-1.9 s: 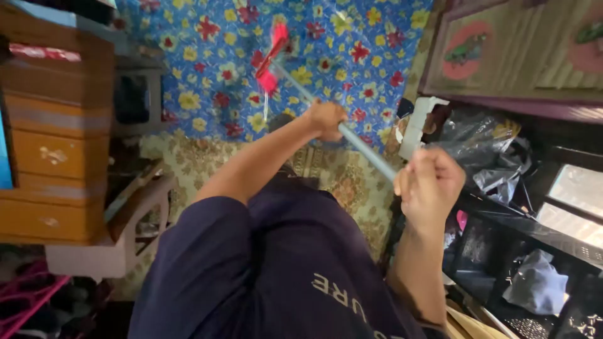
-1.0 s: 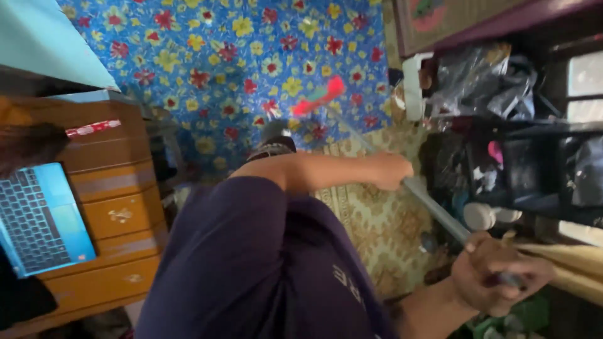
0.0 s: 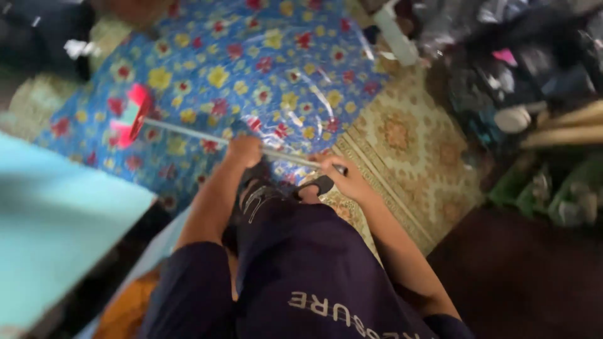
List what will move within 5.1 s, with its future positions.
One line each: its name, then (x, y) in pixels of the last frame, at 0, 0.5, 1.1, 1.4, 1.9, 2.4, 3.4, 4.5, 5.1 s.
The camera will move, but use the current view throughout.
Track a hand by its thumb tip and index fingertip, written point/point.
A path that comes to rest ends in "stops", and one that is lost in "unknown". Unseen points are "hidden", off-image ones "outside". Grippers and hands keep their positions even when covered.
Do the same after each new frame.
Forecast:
red-headed mop with grey handle: (218, 139) (368, 178) (349, 179) (353, 191) (464, 277) (373, 185) (402, 114) (412, 161) (418, 25)
left hand: (257, 153)/(256, 152) (366, 214)/(369, 212) (337, 177)/(341, 176) (340, 172)/(334, 174) (423, 258)/(421, 245) (371, 196)/(367, 191) (385, 169)/(381, 170) (390, 212)/(394, 214) (386, 92)/(388, 91)
right hand: (322, 167)/(320, 170) (389, 263)/(390, 258) (395, 198)/(384, 200) (395, 218)/(388, 221) outside (433, 257)/(436, 255) (475, 180)/(466, 189) (437, 302)/(431, 311) (460, 67)/(460, 87)

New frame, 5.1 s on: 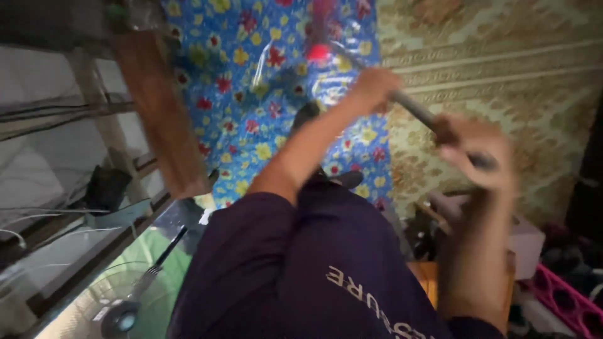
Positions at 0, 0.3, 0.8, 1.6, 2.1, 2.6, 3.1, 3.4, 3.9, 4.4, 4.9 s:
red-headed mop with grey handle: (356, 63) (242, 63) (300, 140) (270, 251) (262, 73) (313, 275) (354, 218) (394, 183) (425, 308) (495, 122) (475, 117)
left hand: (389, 102)/(391, 99) (277, 102)/(273, 98) (313, 177)/(317, 177) (273, 231)/(276, 229) (267, 124)/(268, 117) (301, 245)/(306, 246) (337, 190)/(341, 188) (360, 176)/(363, 178) (390, 277)/(395, 274) (444, 169)/(439, 159) (434, 155)/(434, 153)
right hand: (436, 157)/(456, 163) (311, 137)/(320, 144) (351, 236)/(358, 230) (197, 331)/(220, 336) (247, 199)/(248, 215) outside (347, 282)/(347, 280) (372, 290)/(366, 285) outside (525, 236)/(502, 234) (504, 242)/(485, 237)

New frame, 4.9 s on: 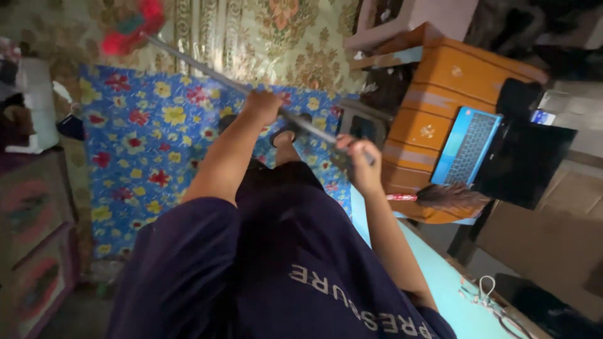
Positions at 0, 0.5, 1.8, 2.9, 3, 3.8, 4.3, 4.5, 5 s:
red-headed mop with grey handle: (237, 87) (369, 105) outside outside outside outside outside outside outside
left hand: (279, 108)/(279, 105) (400, 139)/(391, 128) (369, 22)/(367, 18) outside outside outside outside outside unknown
right hand: (361, 145)/(353, 152) (506, 197)/(496, 194) outside outside outside outside outside outside outside

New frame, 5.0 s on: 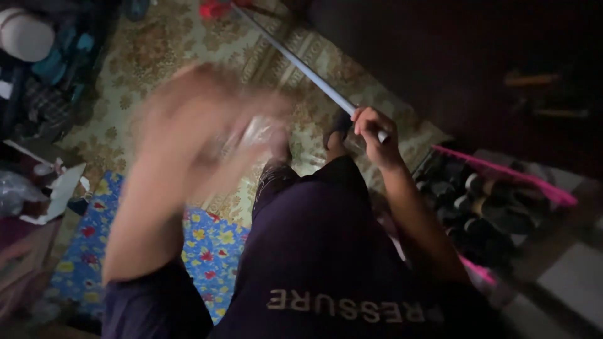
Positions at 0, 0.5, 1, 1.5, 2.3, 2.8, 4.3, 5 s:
red-headed mop with grey handle: (300, 66) (302, 42) (282, 17) (139, 33) (83, 145) outside (249, 156) (311, 148)
left hand: (276, 142)/(279, 109) (343, 121)/(334, 82) (230, 119)/(217, 101) (60, 105)/(32, 83) (159, 123)/(140, 119) (83, 26)/(83, 35) (224, 98)/(239, 100) (280, 116)/(282, 118)
right hand: (359, 124)/(364, 132) (351, 89)/(361, 89) (340, 35)/(354, 35) outside/(230, 2) (94, 151)/(92, 126) outside (195, 90)/(204, 95) (201, 112)/(202, 108)

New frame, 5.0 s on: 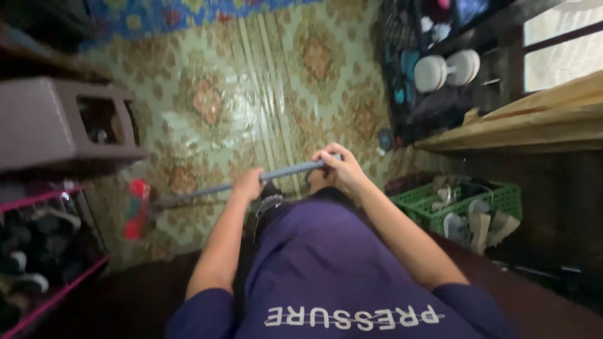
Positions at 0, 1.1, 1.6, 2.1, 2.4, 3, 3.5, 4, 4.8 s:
red-headed mop with grey handle: (224, 187) (350, 90) (305, 73) (255, 55) (237, 55) (378, 9) (415, 3) outside outside
left hand: (264, 179)/(261, 178) (358, 119)/(355, 117) (330, 105)/(326, 105) (306, 84)/(295, 90) (288, 84)/(288, 82) (406, 57)/(400, 53) (425, 54)/(418, 52) (347, 33)/(342, 33) (322, 3)/(312, 10)
right hand: (322, 152)/(323, 155) (439, 82)/(434, 78) (392, 60)/(385, 61) (336, 44)/(331, 45) (339, 28)/(335, 32) outside outside outside outside

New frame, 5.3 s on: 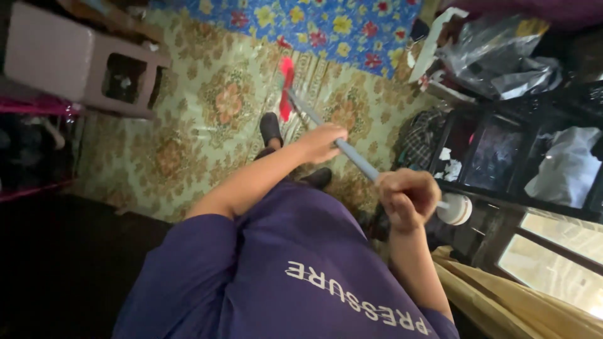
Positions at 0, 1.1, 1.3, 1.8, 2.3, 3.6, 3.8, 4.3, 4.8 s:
red-headed mop with grey handle: (315, 120) (242, 74) (295, 89) (317, 80) (315, 60) outside outside outside outside
left hand: (342, 151)/(342, 143) (285, 124)/(286, 119) (337, 152)/(338, 149) (342, 134)/(340, 129) (324, 103)/(324, 98) (298, 41)/(297, 37) (354, 64)/(355, 59) (356, 52)/(363, 46) (337, 22)/(336, 16)
right hand: (402, 198)/(398, 188) (309, 120)/(314, 150) (301, 153)/(325, 181) (380, 152)/(393, 153) (391, 126)/(394, 122) outside/(355, 7) outside outside outside

